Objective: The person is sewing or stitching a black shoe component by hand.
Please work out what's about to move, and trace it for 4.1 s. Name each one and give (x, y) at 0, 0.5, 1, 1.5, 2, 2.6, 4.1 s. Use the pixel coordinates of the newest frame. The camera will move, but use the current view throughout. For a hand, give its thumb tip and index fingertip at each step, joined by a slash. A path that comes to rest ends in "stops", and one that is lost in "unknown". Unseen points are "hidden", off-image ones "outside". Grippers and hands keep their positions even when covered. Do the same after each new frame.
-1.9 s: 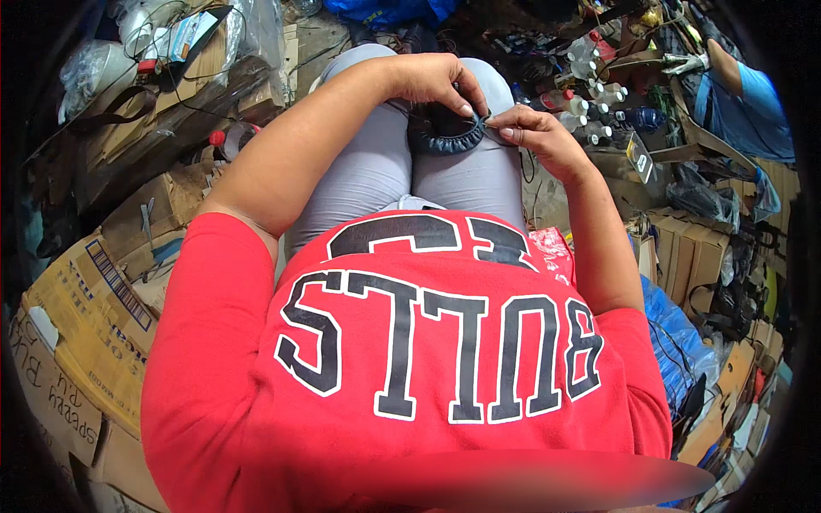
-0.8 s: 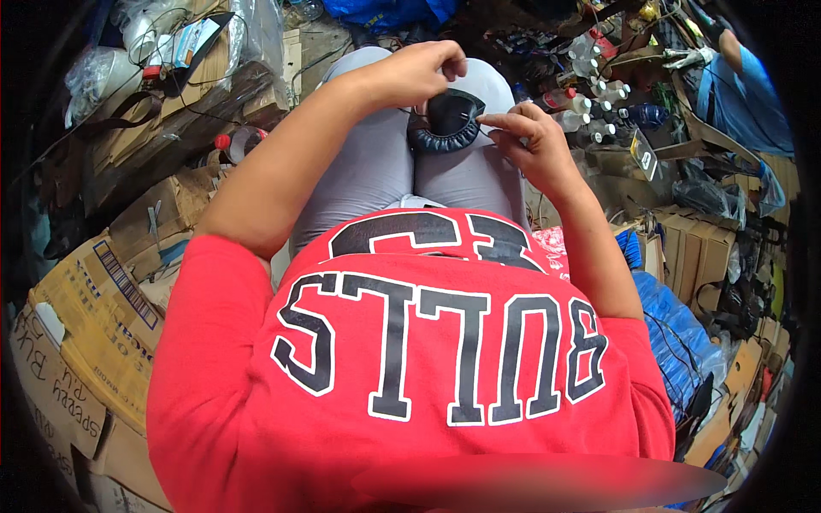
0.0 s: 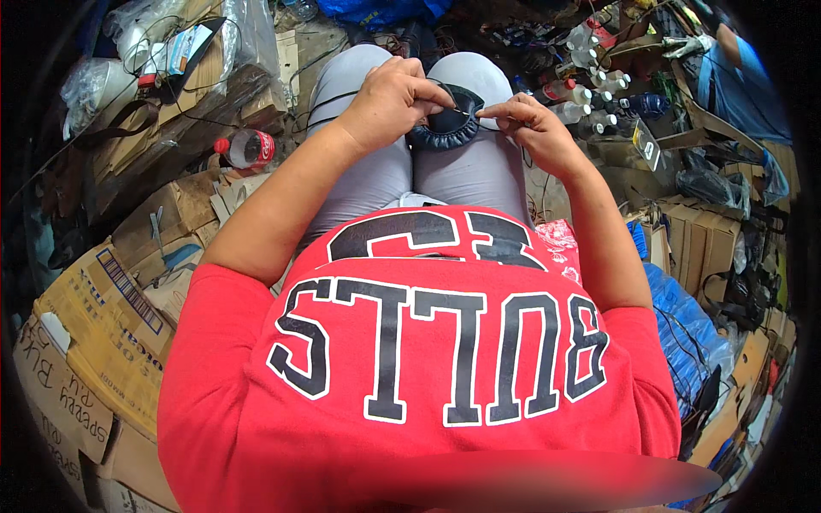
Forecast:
black thread: (333, 99) (334, 98) (343, 93) (344, 93) (347, 92) (499, 127) (447, 122)
stitching awl: (493, 118) (492, 116) (492, 117) (493, 116) (502, 115) (537, 133) (500, 126)
left hand: (434, 107)/(449, 101) (433, 107)/(448, 102) (446, 109)/(460, 105) (444, 114)/(451, 104) (454, 105)/(452, 99) (448, 112)/(454, 108) (382, 140)/(380, 138)
right hand: (509, 132)/(482, 117) (499, 122)/(482, 116) (500, 130)/(478, 114) (485, 127)/(476, 109) (484, 121)/(486, 119) (529, 135)/(529, 138) (494, 121)/(486, 121)

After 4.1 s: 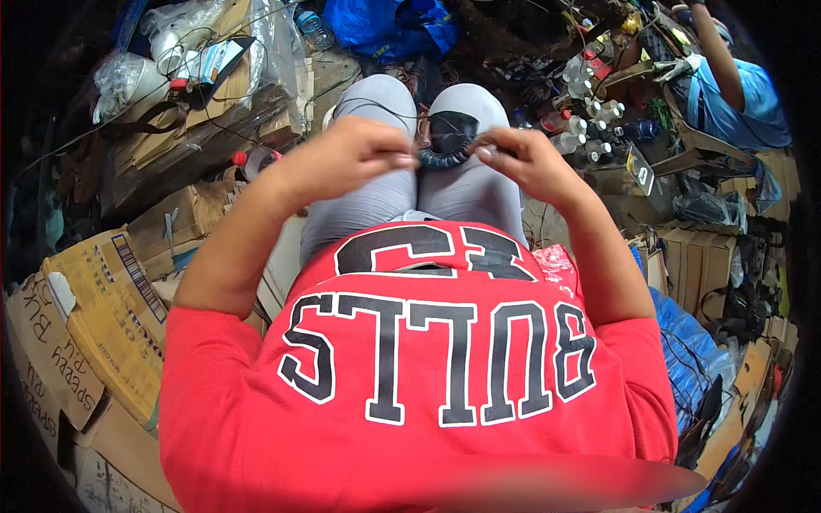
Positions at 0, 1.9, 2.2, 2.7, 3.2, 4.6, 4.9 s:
black thread: (449, 144) (492, 142) (489, 144) (484, 159) (484, 159) (411, 112) (370, 111)
stitching awl: (496, 149) (502, 128) (504, 134) (495, 151) (476, 142) hidden hidden
left hand: (392, 154)/(391, 153) (461, 133)/(460, 129) (464, 136)/(464, 132) (462, 138)/(472, 136) (455, 145)/(469, 143) (364, 107)/(367, 98) (441, 174)/(441, 153)
right hand: (491, 144)/(484, 146) (494, 134)/(487, 125) (496, 141)/(487, 133) (489, 155)/(484, 145) (494, 143)/(479, 144) (551, 138)/(554, 115) (465, 133)/(477, 122)

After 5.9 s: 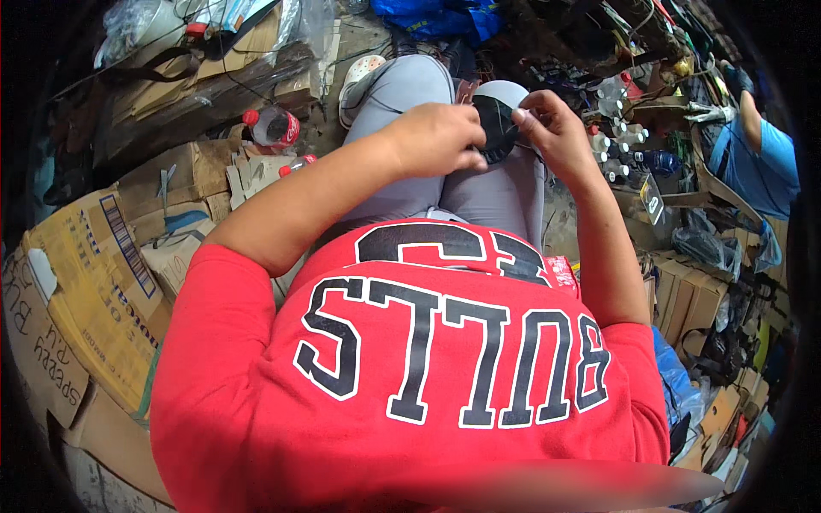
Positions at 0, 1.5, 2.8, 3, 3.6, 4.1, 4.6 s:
black leather shoe upper: (495, 130) (481, 138) stops
black thread: (495, 118) (509, 159) (454, 91) (476, 110) (440, 103) (389, 86) (387, 84)
left hand: (476, 163)/(474, 145) (497, 127)/(507, 126) (391, 87)/(411, 78) (434, 98)/(457, 89) (389, 116)/(403, 111) (463, 123)/(481, 116) (463, 128)/(480, 122)
right hand: (516, 112)/(523, 122) (523, 155)/(521, 141) (520, 169)/(510, 142) (518, 170)/(507, 142) (515, 173)/(506, 144) (531, 162)/(509, 139) (531, 151)/(507, 136)

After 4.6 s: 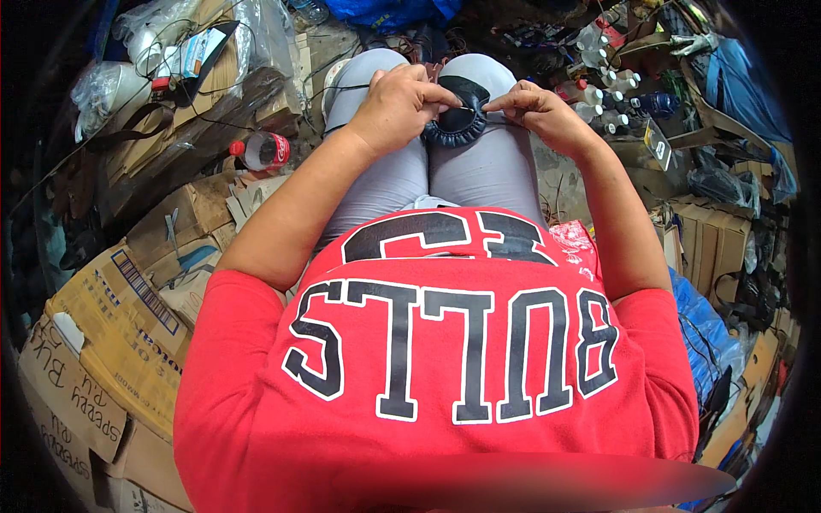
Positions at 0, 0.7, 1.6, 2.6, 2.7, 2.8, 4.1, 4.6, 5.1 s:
black thread: (351, 87) (351, 88) (367, 82) (362, 80) (362, 79) (367, 79) (491, 113) (511, 96) (485, 120)
stitching awl: (498, 110) (496, 113) (498, 114) (500, 109) (500, 111) (502, 110) (514, 106) (546, 78) hidden
left hand: (439, 112)/(455, 102) (437, 115)/(456, 110) (461, 113)/(462, 103) (454, 103)/(447, 100) (461, 106)/(460, 102) (466, 108)/(474, 99) (442, 112)/(442, 105) (462, 106)/(464, 102) (435, 112)/(441, 112)
right hand: (517, 120)/(487, 110) (510, 125)/(485, 110) (481, 113)/(486, 111) (498, 123)/(478, 106) (497, 124)/(478, 106) (496, 124)/(477, 105) (502, 121)/(504, 116) (534, 81)/(539, 74) (498, 118)/(495, 116)

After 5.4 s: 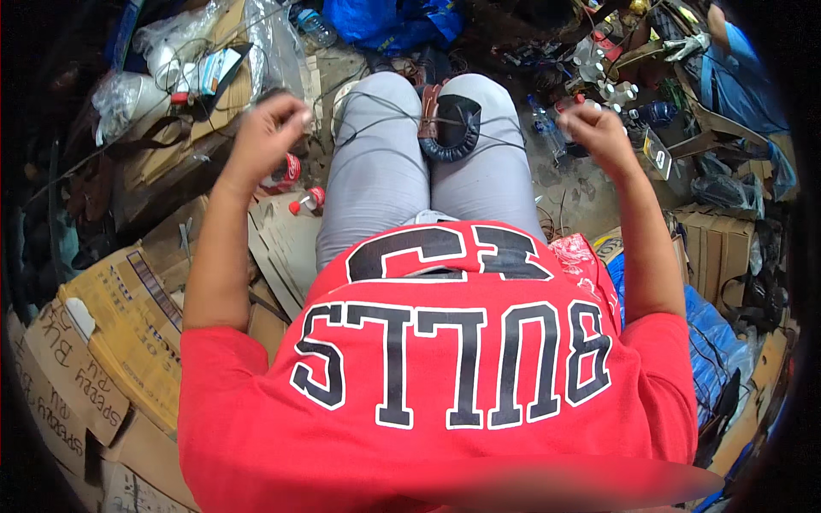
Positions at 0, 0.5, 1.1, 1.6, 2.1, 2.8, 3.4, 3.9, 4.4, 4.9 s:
black thread: (393, 119) (439, 133) (476, 127) (419, 121) (424, 121) (419, 118) (361, 96) (361, 96) (361, 96) (436, 133)
stitching awl: hidden hidden hidden hidden hidden hidden (513, 116) (506, 126) (485, 130) (503, 130)
left hand: (311, 113)/(313, 114) (386, 157)/(385, 155) (223, 90)/(223, 72) (360, 111)/(356, 106) (343, 101)/(337, 111) (291, 112)/(293, 119) (471, 122)/(475, 106) (470, 127)/(473, 123) (459, 134)/(477, 129) (416, 143)/(417, 126)
right hand: (562, 117)/(560, 118) (506, 142)/(506, 138) (646, 183)/(648, 167) (512, 133)/(524, 149) (515, 131)/(529, 146) (523, 130)/(525, 142) (506, 120)/(498, 112) (498, 134)/(492, 128) (507, 132)/(488, 131) (495, 133)/(492, 130)

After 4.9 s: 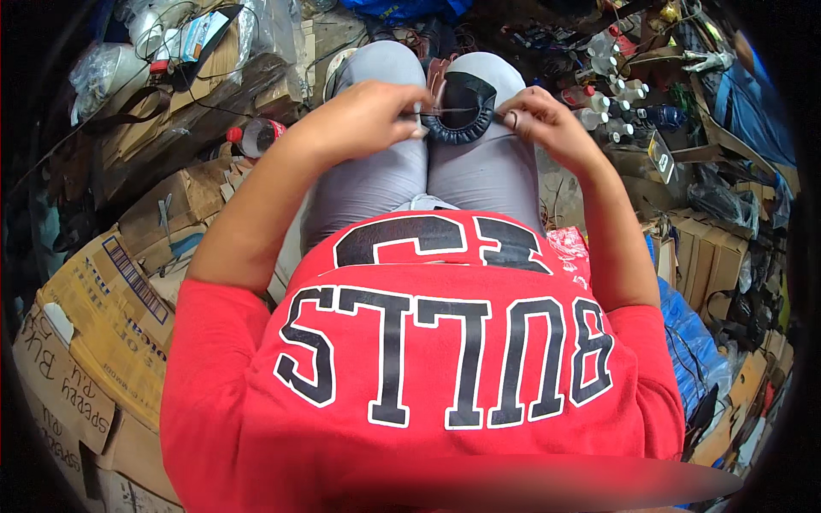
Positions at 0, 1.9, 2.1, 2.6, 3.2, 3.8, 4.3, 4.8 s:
black leather shoe upper: (460, 109) (512, 120) (510, 124) (502, 121) (490, 129) stops
black thread: (439, 113) (363, 90) (368, 88) (434, 110) (551, 141) (439, 104) stops
stitching awl: (512, 117) hidden hidden hidden hidden (549, 140) stops
left hand: (416, 123)/(418, 104) (464, 150)/(479, 126) (463, 148)/(480, 130) (407, 48)/(423, 44) (520, 125)/(517, 115) (509, 111)/(515, 113) (511, 114)/(515, 115) (510, 123)/(522, 122)
right hand: (503, 119)/(499, 115) (532, 138)/(542, 150) (537, 139)/(540, 152) (537, 121)/(543, 124) (534, 163)/(549, 182) (550, 152)/(541, 133) (547, 149)/(537, 133) (542, 148)/(530, 134)

